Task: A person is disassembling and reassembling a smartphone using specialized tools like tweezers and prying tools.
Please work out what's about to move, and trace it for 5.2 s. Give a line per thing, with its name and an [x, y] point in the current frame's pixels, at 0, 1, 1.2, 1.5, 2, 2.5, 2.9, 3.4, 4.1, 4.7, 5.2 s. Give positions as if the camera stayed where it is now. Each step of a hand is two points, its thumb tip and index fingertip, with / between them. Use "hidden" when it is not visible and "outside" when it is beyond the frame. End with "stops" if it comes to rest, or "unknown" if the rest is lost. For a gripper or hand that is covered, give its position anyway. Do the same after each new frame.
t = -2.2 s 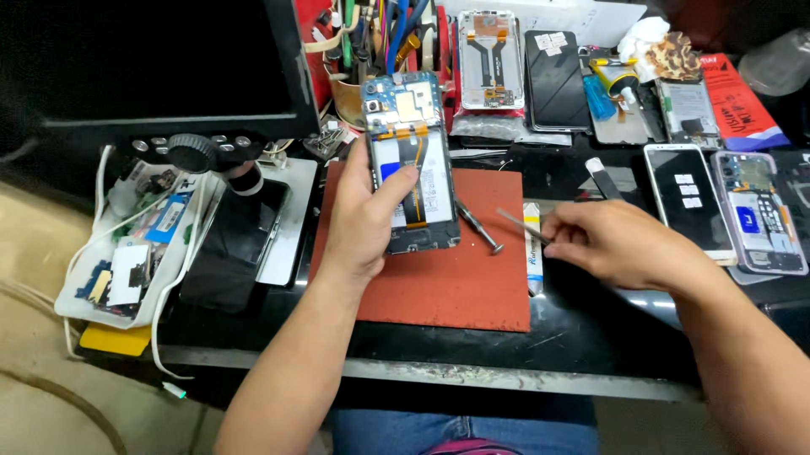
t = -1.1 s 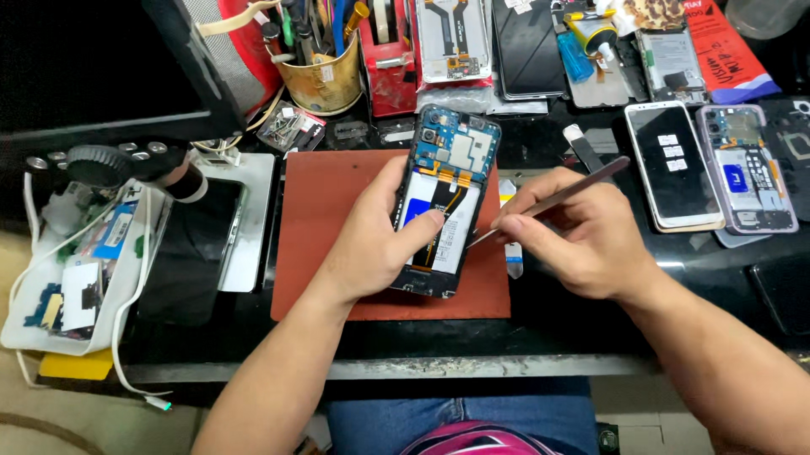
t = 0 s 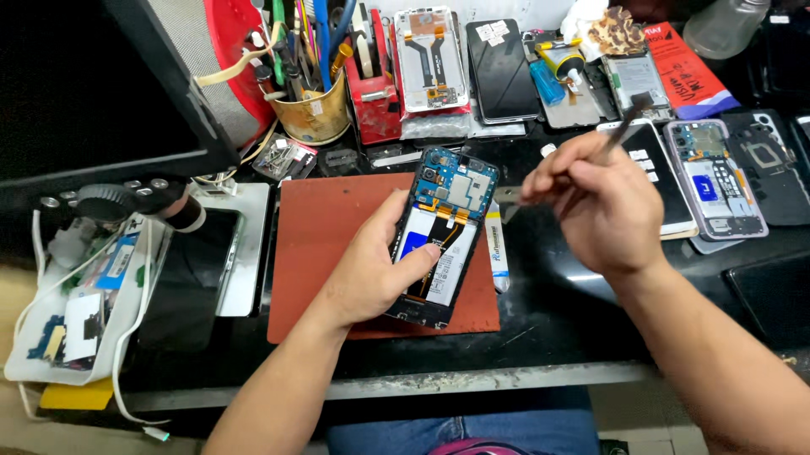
opened smartphone with blue circuit board: [440, 238] [454, 238] [447, 244] [435, 244] [311, 172] [333, 178] [342, 182] [367, 196] [379, 202] [408, 209] [390, 203]
metal tweezers: [576, 162] [515, 198] [510, 201] [503, 200] [514, 194] [507, 192] stops
small precision screwdriver: [398, 224] [398, 224] [398, 224] [398, 224] [398, 224] [433, 226] [447, 229] [728, 197] outside [528, 232] [369, 249]
left hand: [438, 248]/[443, 203] [452, 256]/[454, 208] [448, 241]/[452, 210] [436, 224]/[440, 214] [322, 171]/[293, 145] [339, 175]/[305, 145] [345, 182]/[319, 148] [364, 190]/[354, 159] [378, 198]/[368, 165] [403, 208]/[399, 183] [399, 205]/[404, 191]
right hand: [563, 173]/[556, 169] [491, 209]/[491, 210] [488, 212]/[486, 213] [487, 211]/[484, 210] [507, 202]/[505, 181] [463, 227]/[448, 197] [449, 234]/[442, 205] [597, 223]/[566, 197] outside [528, 224]/[515, 202] [456, 224]/[446, 208]

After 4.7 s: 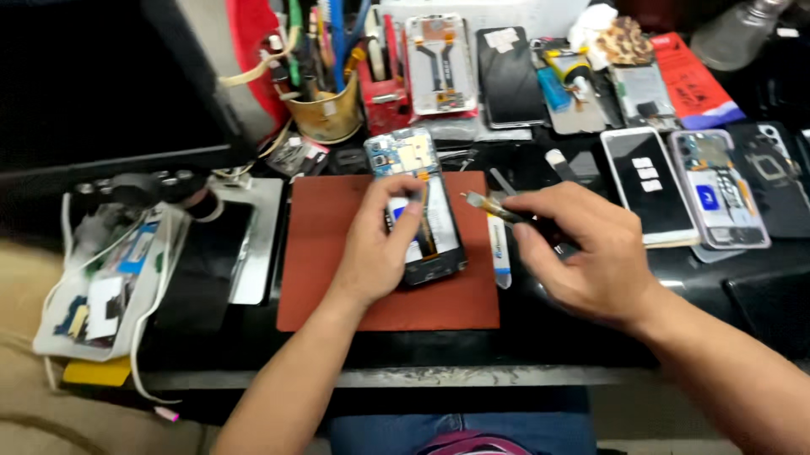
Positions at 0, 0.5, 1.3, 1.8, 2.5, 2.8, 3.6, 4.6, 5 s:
opened smartphone with blue circuit board: [415, 206] [398, 199] [401, 199] [401, 199] [402, 207] [401, 206] [393, 207] [395, 212] [373, 202]
small precision screwdriver: [516, 217] [449, 219] [456, 225] [452, 226] [446, 182] [442, 180] [405, 166] [405, 167] [450, 123]
left hand: [411, 205]/[408, 181] [407, 201]/[412, 188] [401, 194]/[415, 198] [404, 195]/[417, 198] [401, 207]/[407, 165] [400, 209]/[406, 168] [397, 212]/[403, 166] [398, 216]/[402, 164] [376, 199]/[355, 153]
right hand: [529, 223]/[517, 202] [460, 221]/[451, 205] [461, 228]/[452, 217] [456, 231]/[448, 221] [457, 183]/[444, 174] [452, 180]/[443, 172] [442, 172]/[410, 137] [425, 170]/[418, 139] [459, 149]/[440, 122]

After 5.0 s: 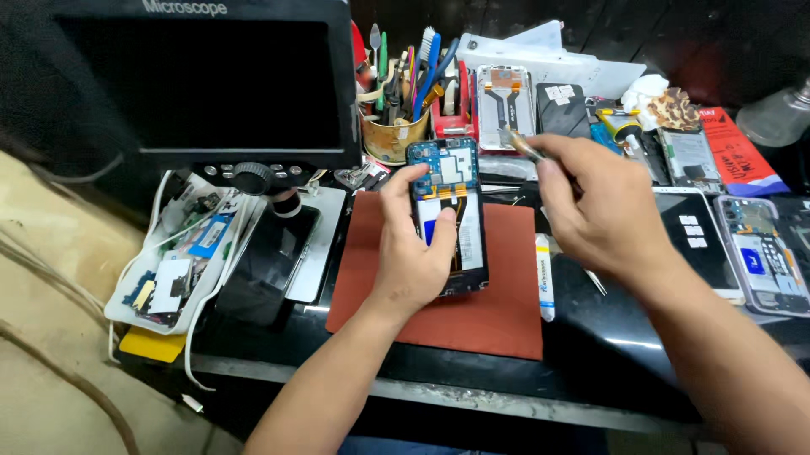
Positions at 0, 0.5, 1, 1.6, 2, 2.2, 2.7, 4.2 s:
opened smartphone with blue circuit board: [448, 217] [480, 229] [487, 265] [485, 258] [507, 252] [510, 254] [510, 261] [419, 189]
small precision screwdriver: [537, 155] hidden hidden hidden [484, 219] [484, 219] [484, 219] [479, 233]
left hand: [451, 215]/[439, 172] [481, 225]/[453, 171] [452, 212]/[463, 237] [468, 214]/[478, 233] [514, 261]/[505, 248] [515, 266]/[511, 252] [513, 271]/[512, 257] [391, 187]/[430, 174]
right hand: [533, 180]/[517, 155] [527, 208]/[505, 198] [510, 225]/[497, 229] [516, 224]/[504, 226] [541, 193]/[529, 187] [543, 191]/[533, 191] [540, 194]/[530, 198] [491, 244]/[489, 216]

